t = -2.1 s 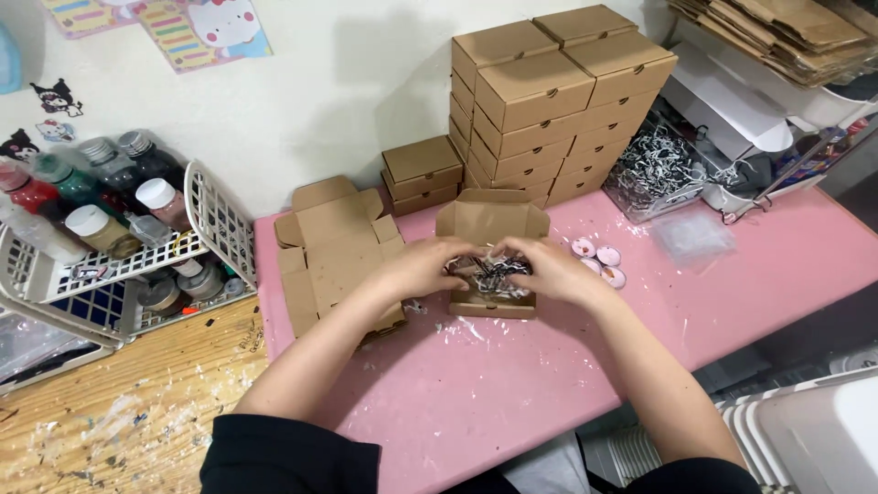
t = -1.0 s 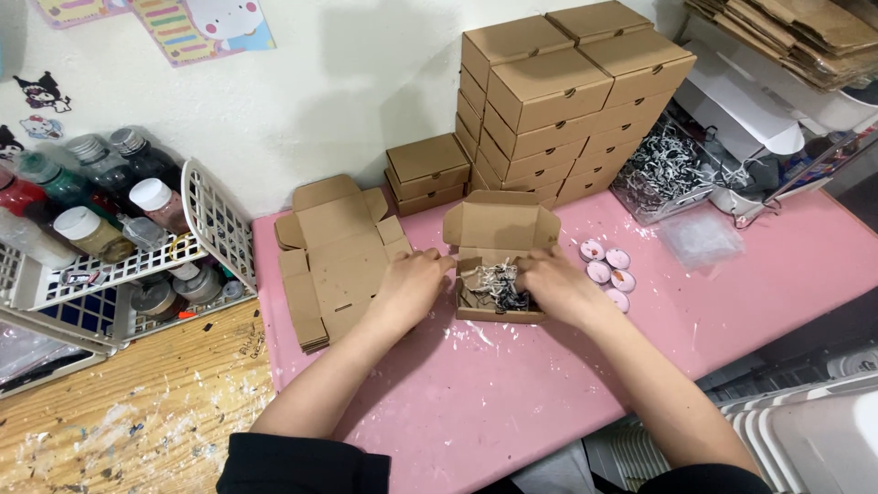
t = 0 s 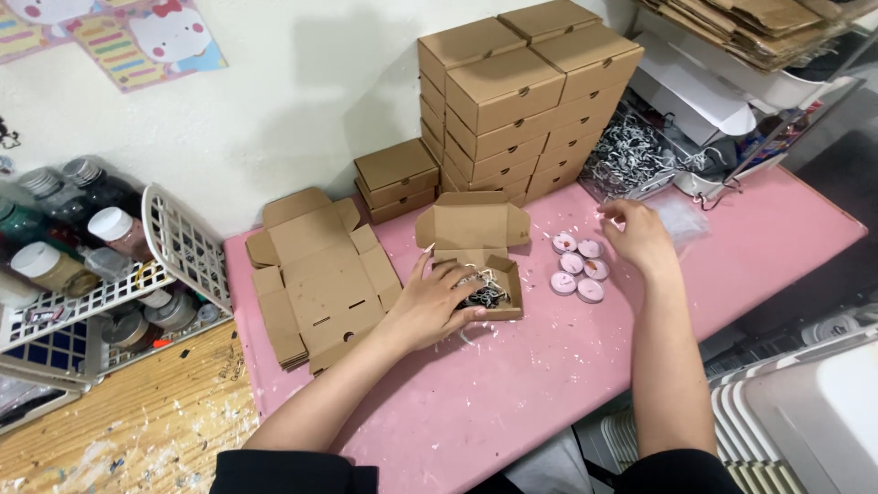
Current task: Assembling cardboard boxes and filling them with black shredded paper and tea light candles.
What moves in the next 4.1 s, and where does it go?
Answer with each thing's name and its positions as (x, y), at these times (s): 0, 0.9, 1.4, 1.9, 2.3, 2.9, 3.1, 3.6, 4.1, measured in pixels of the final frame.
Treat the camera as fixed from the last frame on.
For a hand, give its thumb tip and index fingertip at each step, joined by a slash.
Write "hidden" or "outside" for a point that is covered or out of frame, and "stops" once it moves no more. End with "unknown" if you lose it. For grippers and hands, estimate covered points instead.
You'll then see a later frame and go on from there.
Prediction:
small clear plastic bag: (679, 220) (640, 205) (482, 262) (474, 237) (486, 252) (481, 258) stops
left hand: (481, 314)/(475, 286) (481, 300)/(476, 256) (486, 241)/(484, 209) (468, 215)/(443, 181) (485, 248)/(485, 239) (490, 263)/(471, 260) (489, 263)/(471, 260) (491, 265)/(473, 261) (497, 273)/(496, 233)
right hand: (602, 224)/(600, 210) (632, 209)/(642, 192) (507, 262)/(501, 258) (500, 272)/(499, 261) (523, 255)/(522, 230) (512, 268)/(518, 236) (511, 268)/(518, 246) (512, 264)/(517, 244) (508, 281)/(506, 273)

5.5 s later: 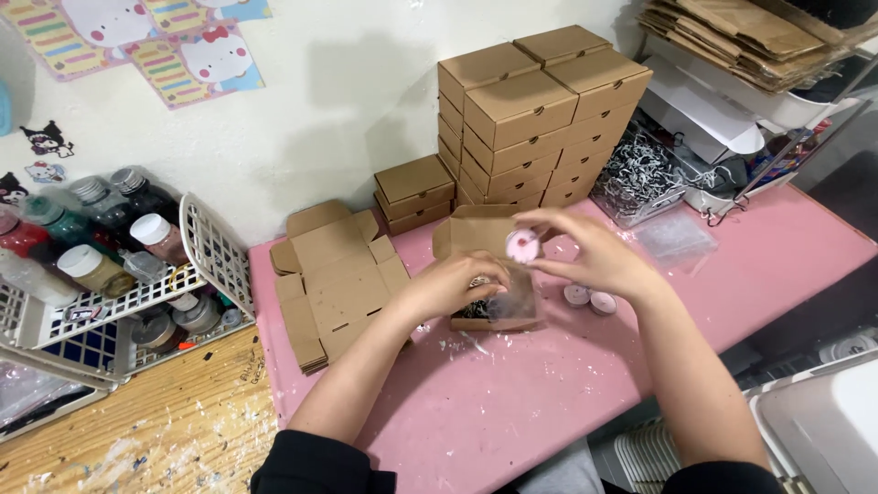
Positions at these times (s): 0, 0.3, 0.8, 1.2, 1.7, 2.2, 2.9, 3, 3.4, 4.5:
brown cardboard mailer box: (490, 274) (490, 274) (490, 274) (490, 274) (490, 274) (490, 274) (484, 277) (486, 283) (491, 284) (482, 292)
small clear plastic bag: (512, 298) (515, 306) (508, 315) (504, 265) (504, 256) (490, 290) (488, 299) stops
pink tea light candle with red decoration: (523, 246) (512, 263) (506, 287) (497, 265) (497, 264) (486, 297) (472, 306) stops
left hand: (503, 294)/(506, 286) (503, 306)/(509, 299) (504, 294)/(500, 290) (496, 252)/(494, 253) (487, 245)/(474, 232) (461, 288)/(455, 270) (469, 309)/(446, 273) (471, 336)/(451, 272) (480, 351)/(458, 283) (466, 315)/(432, 272)
right hand: (531, 270)/(516, 219) (533, 284)/(497, 245) (529, 275)/(501, 255) (520, 277)/(513, 264) (526, 264)/(523, 250) (514, 277)/(512, 261) (520, 276)/(528, 262) (523, 284)/(522, 276) (529, 279)/(521, 279) (532, 271)/(513, 256)

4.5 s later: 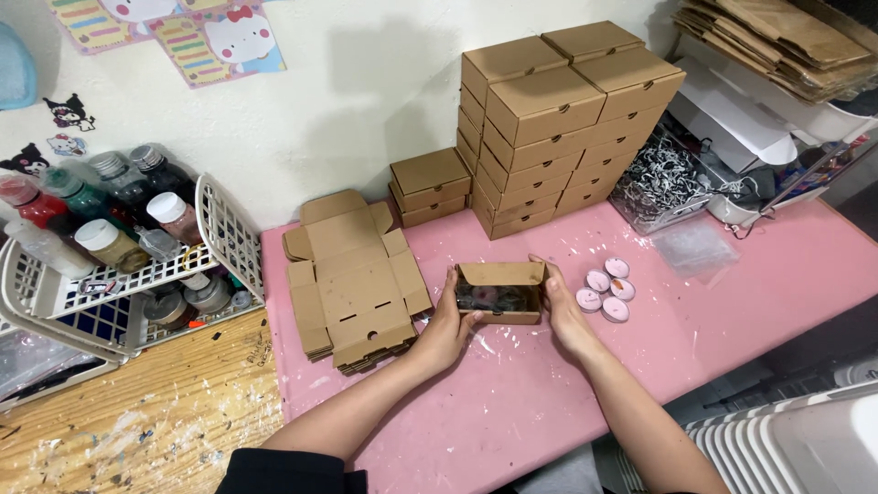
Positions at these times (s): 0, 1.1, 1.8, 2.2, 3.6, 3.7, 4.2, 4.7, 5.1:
brown cardboard mailer box: (499, 292) (499, 288) (488, 291) (449, 250) (430, 165) (432, 165) (434, 168) (416, 151) (416, 151)
left hand: (480, 314)/(449, 267) (485, 311)/(448, 264) (483, 317)/(465, 284) (451, 275)/(426, 218) (408, 165)/(392, 168) (411, 165)/(395, 165) (396, 163)/(397, 166) (323, 260)/(291, 250) (330, 228)/(300, 205)
right hand: (552, 274)/(533, 257) (527, 288)/(529, 253) (509, 326)/(508, 285) (493, 278)/(488, 241) (440, 270)/(447, 230) (440, 270)/(447, 229) (442, 270)/(449, 231) (415, 282)/(420, 277) (421, 269)/(419, 257)

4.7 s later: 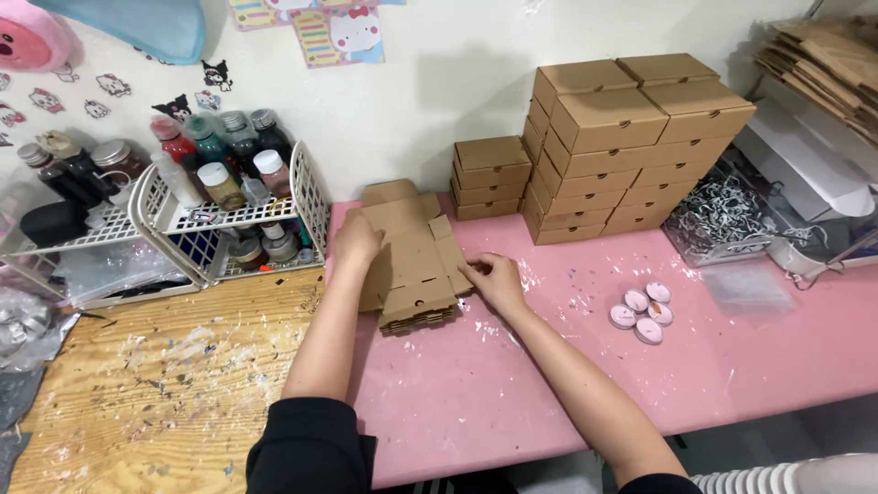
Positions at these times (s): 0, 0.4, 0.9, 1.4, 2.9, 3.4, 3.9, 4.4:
brown cardboard mailer box: (409, 251) (418, 243) (488, 198) (528, 218) (464, 210) (457, 211) (487, 236) (475, 224)
left hand: (384, 233)/(358, 219) (398, 200)/(378, 176) (418, 238)/(407, 149) (495, 263)/(471, 187) (438, 225)/(430, 175) (401, 226)/(402, 189) (450, 271)/(462, 184) (479, 263)/(459, 235)
right hand: (462, 266)/(467, 264) (470, 256)/(470, 245) (548, 249)/(576, 179) (607, 296)/(586, 213) (624, 137)/(734, 86) (518, 295)/(511, 226) (517, 282)/(535, 220) (521, 254)/(526, 224)

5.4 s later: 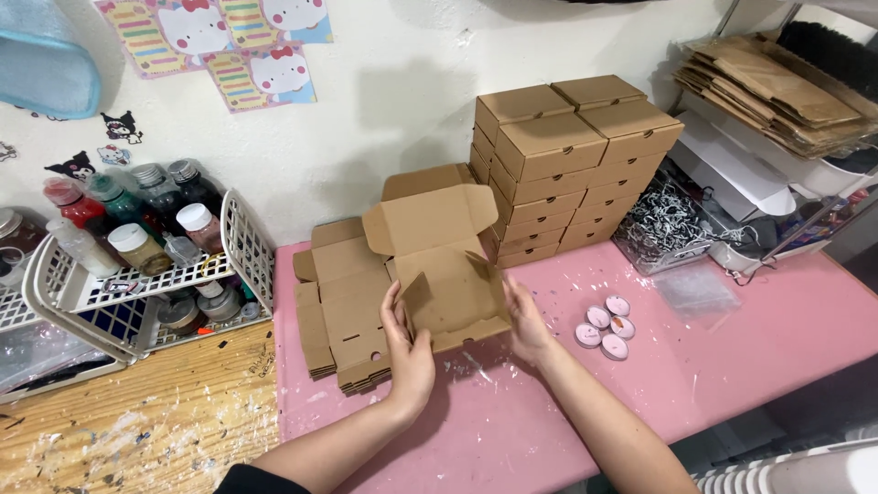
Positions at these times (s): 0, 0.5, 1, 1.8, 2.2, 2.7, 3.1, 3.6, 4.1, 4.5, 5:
brown cardboard mailer box: (446, 276) (499, 308) (506, 296) (514, 287) (514, 287) (514, 287) (514, 287) (514, 287) (514, 287) (500, 298) (499, 299)
clump of black and white shredded paper: hidden hidden hidden hidden hidden (689, 211) (690, 210) (740, 170) (597, 241) (504, 305) (500, 318)
left hand: (426, 337)/(396, 282) (463, 345)/(454, 285) (493, 344)/(490, 319) (570, 358)/(581, 317) (646, 270)/(636, 250) (664, 223)/(666, 210) (672, 231)/(672, 210) (663, 229)/(664, 239) (591, 276)/(602, 262) (477, 315)/(482, 311) (488, 316)/(487, 274)
right hand: (500, 286)/(485, 275) (523, 294)/(522, 272) (532, 280)/(550, 256) (675, 223)/(701, 196) (678, 217)/(682, 206) (687, 209)/(700, 188) (676, 216)/(686, 192) (734, 181)/(743, 161) (615, 242)/(615, 221) (524, 293)/(515, 279) (505, 336)/(486, 296)

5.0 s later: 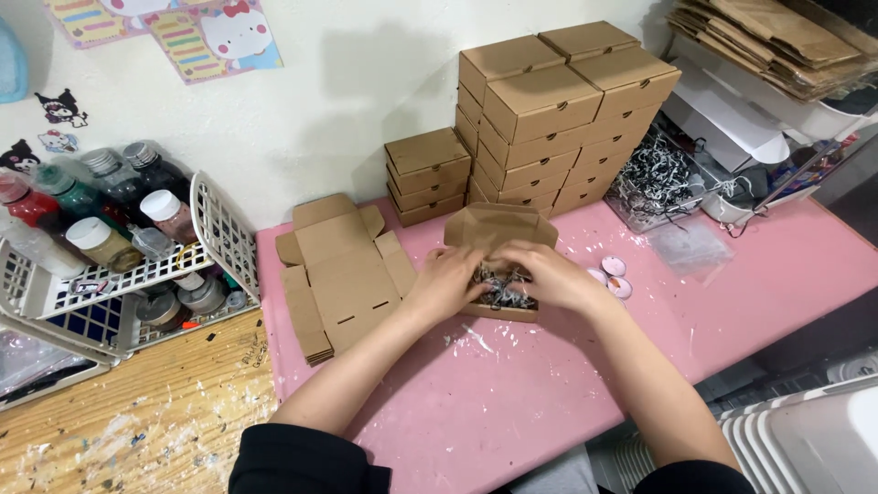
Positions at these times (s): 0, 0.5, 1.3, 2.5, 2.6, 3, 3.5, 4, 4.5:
small clear plastic bag: (690, 248) (690, 248) (694, 249) (527, 269) (507, 273) (518, 265) (505, 299) (508, 309) (499, 320)
left hand: (490, 282)/(486, 239) (494, 301)/(478, 291) (513, 309)/(506, 280) (506, 283)/(501, 256) (489, 262)/(480, 243) (496, 271)/(494, 265) (504, 286)/(500, 276) (513, 307)/(516, 264) (506, 290)/(507, 284)
right hand: (508, 301)/(486, 261) (528, 266)/(523, 249) (649, 255)/(669, 244) (556, 263)/(564, 248) (541, 279)/(550, 244) (539, 277)/(535, 266) (521, 299)/(523, 264) (528, 301)/(529, 292) (522, 309)/(519, 294)

